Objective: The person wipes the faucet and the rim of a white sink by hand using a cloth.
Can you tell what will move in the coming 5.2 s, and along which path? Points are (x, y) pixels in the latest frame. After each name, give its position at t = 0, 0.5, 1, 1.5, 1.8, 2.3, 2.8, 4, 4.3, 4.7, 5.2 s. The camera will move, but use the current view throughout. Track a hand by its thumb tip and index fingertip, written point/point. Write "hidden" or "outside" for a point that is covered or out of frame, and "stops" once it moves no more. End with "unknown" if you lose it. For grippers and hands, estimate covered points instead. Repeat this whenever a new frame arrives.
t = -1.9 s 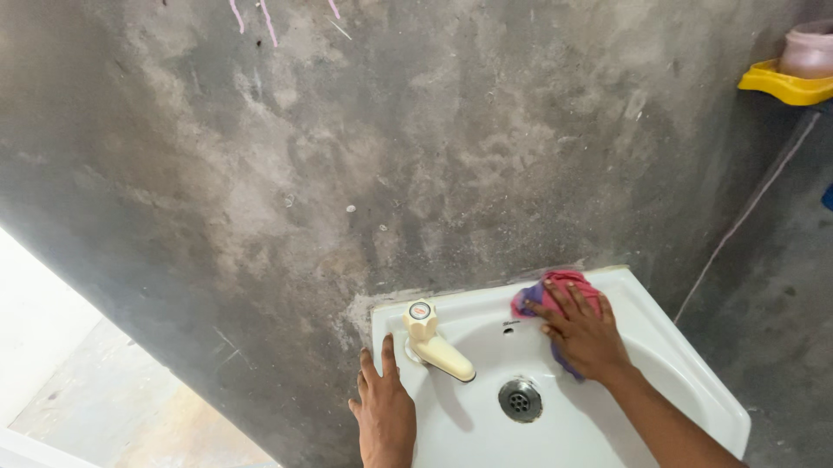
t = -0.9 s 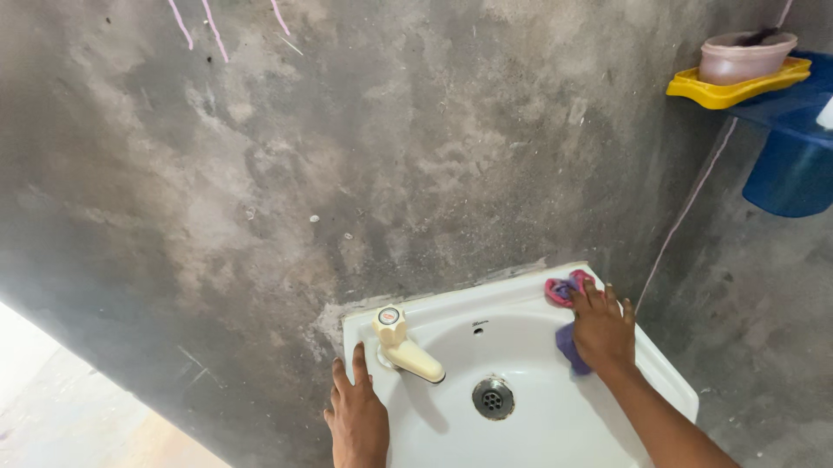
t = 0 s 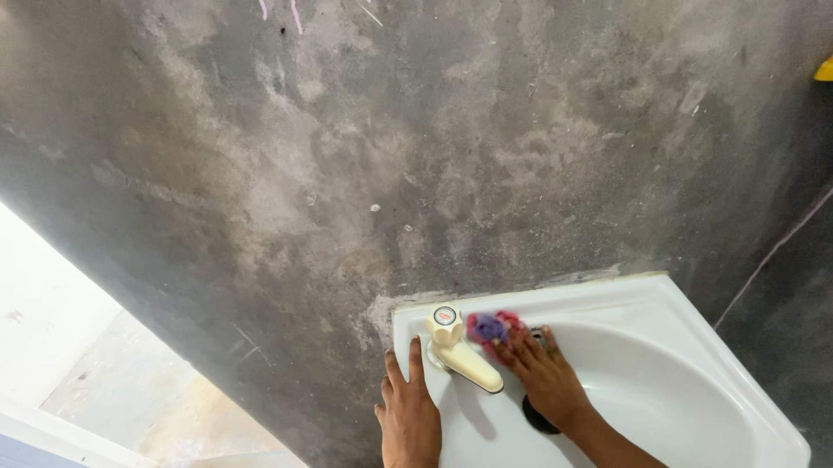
pink, purple and teal cloth: (495, 329) (486, 404) (486, 419) (544, 419) (532, 419) (516, 447) (501, 431) (592, 424) (624, 403) (487, 467) (588, 420)
right hand: (532, 374)/(501, 338) (504, 395)/(501, 382) (498, 432)/(476, 404) (563, 346)/(566, 344) (515, 410)/(518, 387) (486, 427)/(474, 410) (474, 452)/(461, 435) (604, 446)/(583, 435) (624, 436)/(613, 416) outside/(479, 448) (605, 445)/(588, 419)

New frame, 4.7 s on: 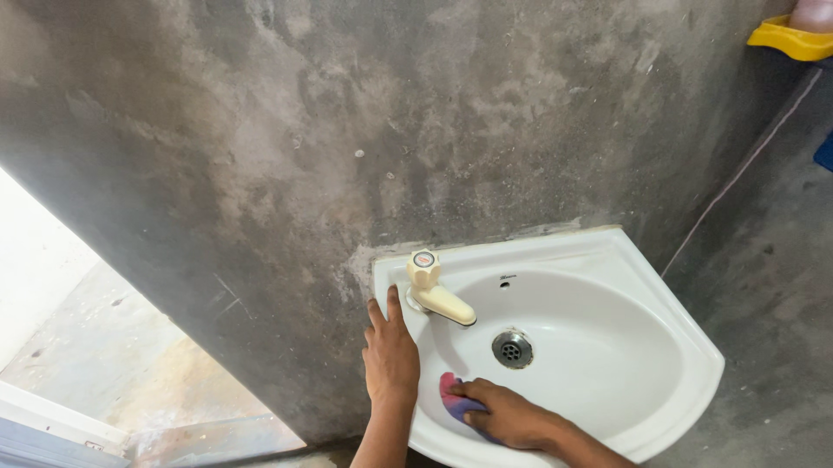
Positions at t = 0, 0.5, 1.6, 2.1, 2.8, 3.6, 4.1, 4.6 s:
pink, purple and teal cloth: (462, 403) (551, 361) (475, 402) (519, 314) (521, 270) (607, 302) (488, 318) (488, 263)
right hand: (469, 417)/(455, 387) (565, 380)/(550, 360) (460, 388)/(451, 369) (530, 285)/(549, 277) (525, 278)/(537, 254) (633, 282)/(630, 255) (486, 301)/(480, 284) (496, 270)/(496, 244)

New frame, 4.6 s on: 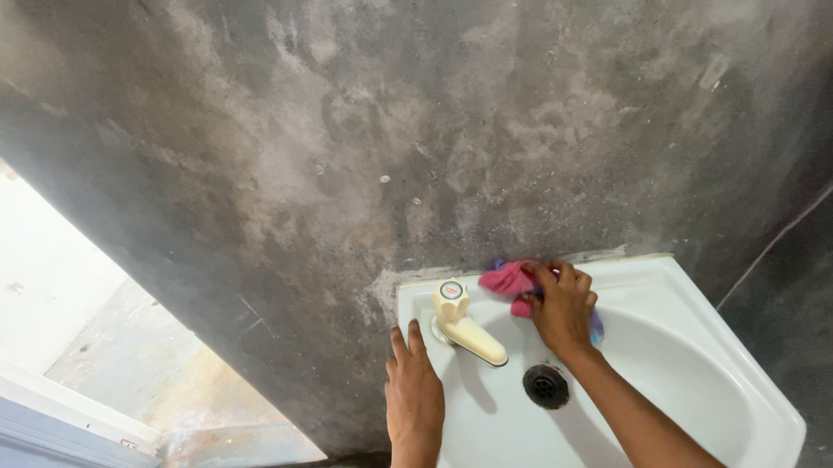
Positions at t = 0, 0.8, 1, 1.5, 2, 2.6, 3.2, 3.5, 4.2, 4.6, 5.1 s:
pink, purple and teal cloth: (521, 286) (513, 296) (560, 293) (647, 297) (658, 309) (723, 416) (685, 364) (670, 348) (664, 325) (611, 338) (519, 324)
right hand: (529, 294)/(530, 266) (540, 307)/(500, 291) (591, 315)/(552, 274) (667, 279)/(686, 244) (682, 303)/(670, 268) (756, 415)/(739, 376) (690, 306)/(696, 277) (671, 291)/(678, 268) (622, 307)/(631, 281) (555, 311)/(566, 279) (534, 348)/(500, 323)

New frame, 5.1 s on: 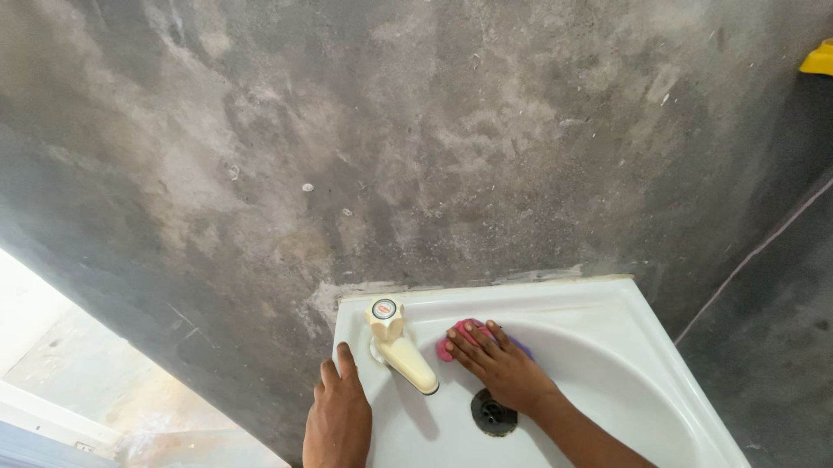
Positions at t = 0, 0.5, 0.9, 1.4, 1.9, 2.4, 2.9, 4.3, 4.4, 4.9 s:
pink, purple and teal cloth: (471, 341) (511, 347) (582, 384) outside outside outside outside (649, 363) (647, 363) (654, 467)
left hand: (349, 391)/(334, 347) (344, 390)/(331, 348) (344, 391)/(332, 350) (343, 392)/(334, 338) (353, 406)/(356, 353) (365, 404)/(371, 351) (380, 391)/(374, 351) (374, 382)/(371, 347) (364, 391)/(367, 350) (354, 399)/(356, 360)
right hand: (485, 366)/(450, 339) (531, 373)/(487, 352) (606, 405)/(564, 373) outside outside outside outside (657, 386)/(641, 344) (656, 384)/(648, 344) outside/(646, 462)

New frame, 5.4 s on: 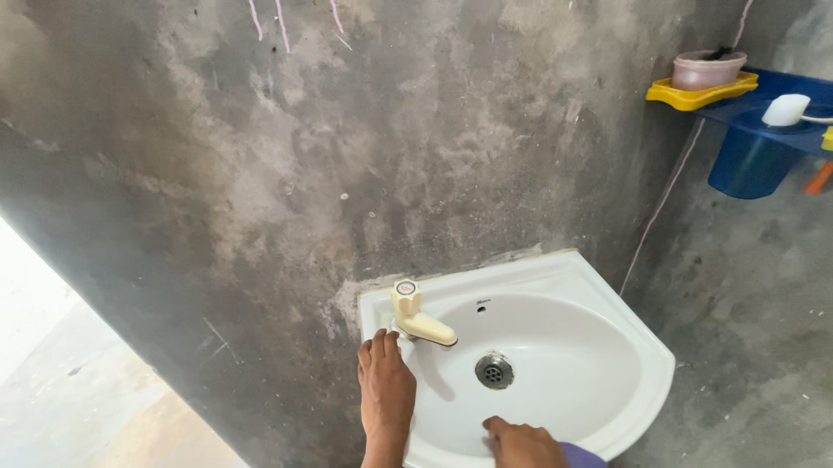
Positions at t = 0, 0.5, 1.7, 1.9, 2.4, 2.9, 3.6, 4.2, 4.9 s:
pink, purple and teal cloth: (575, 455) (454, 432) (554, 401) (593, 380) (448, 420) (436, 443) (479, 431) (478, 439) (452, 418)
left hand: (393, 361)/(392, 335) (385, 367)/(384, 336) (381, 371)/(390, 346) (383, 370)/(393, 345) (377, 366)/(385, 341) (381, 356)/(391, 339) (382, 353)/(393, 346) (367, 348)/(368, 340) (379, 442)/(387, 446)
right hand: (492, 437)/(490, 424) (453, 452)/(455, 441) (566, 402)/(558, 407) (584, 379)/(583, 368) (437, 418)/(428, 399) (449, 449)/(417, 425) (490, 437)/(472, 411) (380, 461)/(387, 404) (387, 418)/(390, 369)

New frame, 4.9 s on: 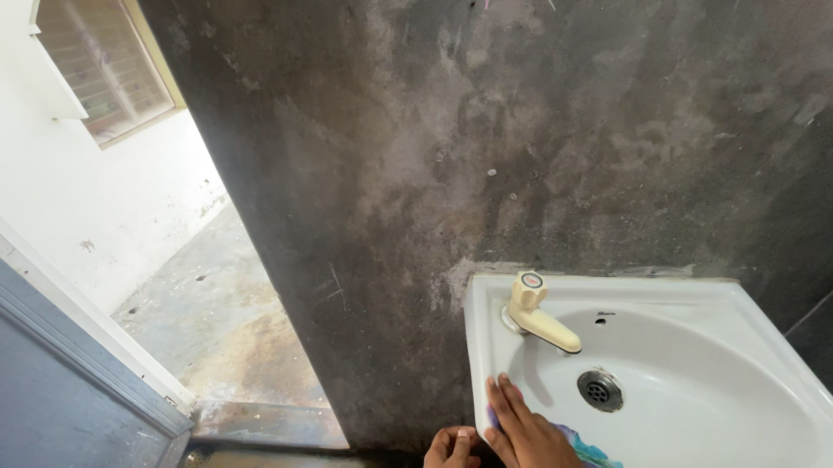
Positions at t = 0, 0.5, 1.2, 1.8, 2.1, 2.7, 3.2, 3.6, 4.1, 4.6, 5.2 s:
pink, purple and teal cloth: (560, 439) (554, 432) (485, 398) (483, 386) (479, 358) (481, 339) (487, 351) (475, 411) (479, 358) (467, 354) (491, 378)
left hand: (461, 427)/(467, 433) (466, 413)/(470, 421) (497, 412)/(479, 394) (512, 403)/(471, 373) (504, 378)/(469, 353) (487, 303)/(476, 298) (495, 329)/(462, 322) (492, 389)/(461, 377) (501, 367)/(470, 352) (496, 319)/(471, 305) (491, 315)/(466, 319)
right hand: (487, 414)/(497, 364) (558, 435)/(548, 400) (520, 299)/(519, 268) (511, 279)/(511, 280) stops

